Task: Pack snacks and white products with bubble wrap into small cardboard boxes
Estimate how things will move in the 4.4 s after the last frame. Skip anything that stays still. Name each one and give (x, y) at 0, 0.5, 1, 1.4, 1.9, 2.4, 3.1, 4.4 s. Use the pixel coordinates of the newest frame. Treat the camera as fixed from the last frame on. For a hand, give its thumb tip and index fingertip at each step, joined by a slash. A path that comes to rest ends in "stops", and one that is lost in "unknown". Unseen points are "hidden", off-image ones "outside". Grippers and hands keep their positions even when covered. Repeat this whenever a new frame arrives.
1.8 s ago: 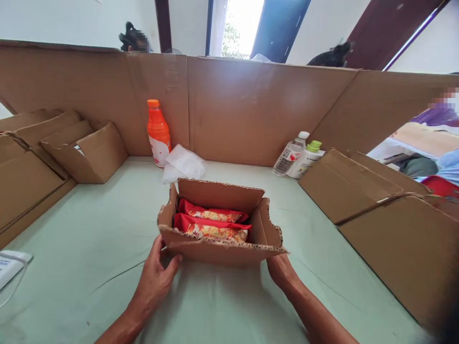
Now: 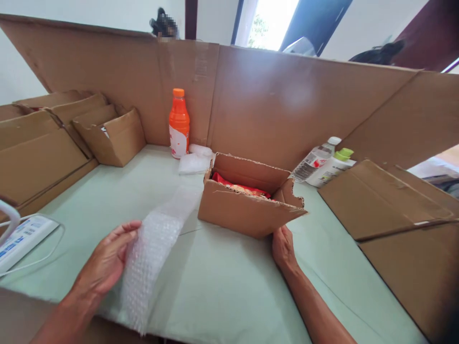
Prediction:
long bubble wrap strip: (156, 250) (145, 275) (144, 272) (146, 272) (149, 272) (155, 246) (153, 250) (149, 268)
left hand: (140, 231)/(139, 224) (147, 264)/(155, 251) (143, 264)/(152, 252) (139, 264)/(149, 251) (123, 322)/(137, 311) (141, 249)/(151, 244) (141, 285)/(153, 264) (142, 283)/(152, 258)

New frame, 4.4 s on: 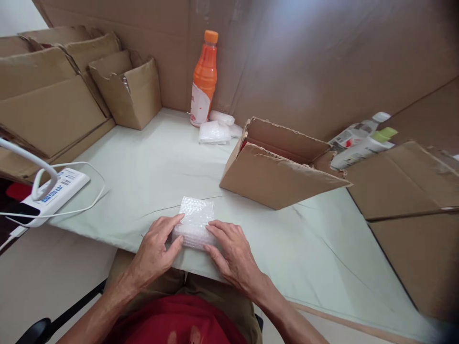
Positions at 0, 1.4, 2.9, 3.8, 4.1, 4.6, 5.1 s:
cardboard box of red snack packets: (280, 164) (280, 164) (292, 168) (272, 169) (297, 185) (169, 145) (99, 122)
long bubble wrap strip: (195, 222) (219, 241) (278, 179) (290, 196) (293, 201) hidden hidden
left hand: (179, 235)/(186, 216) (210, 250)/(209, 217) (242, 176)/(258, 179) (237, 180)/(233, 161) (248, 203)/(248, 179) (156, 187)/(139, 169) (122, 174)/(92, 162)
right hand: (208, 246)/(203, 232) (228, 248)/(225, 227) (294, 182)/(275, 178) (293, 197)/(291, 192) (308, 214)/(307, 214) (200, 161)/(202, 152) (148, 143)/(151, 130)

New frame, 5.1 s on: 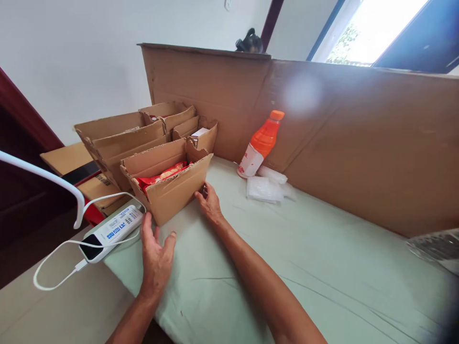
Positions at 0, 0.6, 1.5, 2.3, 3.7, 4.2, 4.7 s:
left hand: (173, 230)/(151, 211) (173, 226)/(158, 209) (172, 222)/(153, 208) (222, 218)/(224, 207) (265, 307)/(269, 282) outside outside
right hand: (196, 193)/(201, 181) (178, 206)/(186, 186) (172, 213)/(174, 195) (181, 279)/(183, 255) outside unknown

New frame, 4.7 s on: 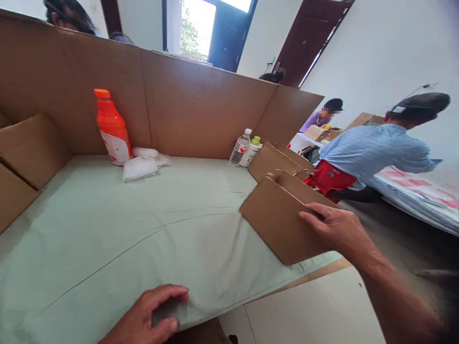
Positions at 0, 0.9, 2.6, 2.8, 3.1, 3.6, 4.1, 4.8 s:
cardboard box holding a white carton: (288, 216) (179, 224) (188, 180) (191, 179) (189, 179) (183, 181) (173, 185) (179, 180)
folded bubble wrap sheet: (140, 169) (140, 169) (140, 169) (142, 164) (120, 167) (96, 219) (106, 231) (105, 262)
left hand: (172, 322)/(184, 294) (141, 264)/(136, 242) (129, 191)/(133, 178) (135, 184)/(137, 174) (125, 188)/(115, 176) (61, 316)/(74, 289) (82, 240)/(82, 227) (77, 294)/(83, 277)
right hand: (298, 211)/(299, 211) (221, 221)/(210, 219) (209, 193)/(205, 193) (209, 193)/(205, 194) (207, 192)/(204, 194) (206, 192)/(207, 200) (209, 193)/(204, 200) (201, 226)/(198, 211)

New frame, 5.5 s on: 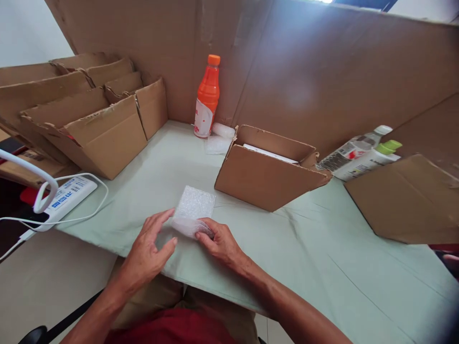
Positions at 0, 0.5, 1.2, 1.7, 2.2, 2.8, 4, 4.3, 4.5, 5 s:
cardboard box holding a white carton: (267, 169) (267, 169) (267, 169) (267, 169) (267, 169) (267, 169) (260, 171) (258, 170) (256, 168) (262, 165)
folded bubble wrap sheet: (192, 212) (193, 207) (198, 230) (202, 224) (217, 241) (273, 210) (246, 142) (238, 140) (238, 141) (239, 145)
left hand: (171, 235)/(174, 211) (179, 215)/(179, 200) (186, 221)/(189, 208) (201, 230)/(203, 217) (216, 248)/(217, 237) (223, 208)/(227, 200) (221, 196)/(223, 168) stops
right hand: (198, 233)/(190, 225) (192, 243)/(186, 224) (201, 232)/(203, 222) (212, 228)/(212, 226) (229, 234)/(230, 232) (276, 215)/(277, 209) (245, 143)/(254, 151) (235, 142)/(242, 152) (236, 144)/(241, 153) (310, 155)/(305, 159)

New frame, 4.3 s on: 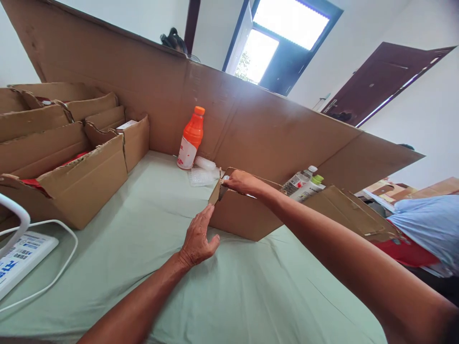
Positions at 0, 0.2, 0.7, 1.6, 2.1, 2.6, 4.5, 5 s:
cardboard box holding a white carton: (247, 208) (246, 207) (251, 206) (271, 233) (210, 209) (159, 160) (152, 150) (152, 150)
cardboard box of white and purple packs: (348, 210) (348, 210) (348, 210) (348, 210) (348, 210) (348, 210) (345, 221) (330, 225)
left hand: (214, 235)/(215, 206) (214, 235)/(215, 206) (211, 234)/(213, 205) (232, 264)/(220, 228) (178, 288)/(173, 250) (169, 206)/(162, 192) (270, 334)/(278, 294) (249, 280)/(249, 257)
right hand: (223, 181)/(230, 189) (224, 183)/(230, 190) (287, 199)/(283, 201) (279, 258)/(278, 249) (228, 223)/(228, 214) (167, 195)/(171, 174) (345, 209)/(354, 209) (341, 226)/(336, 228)

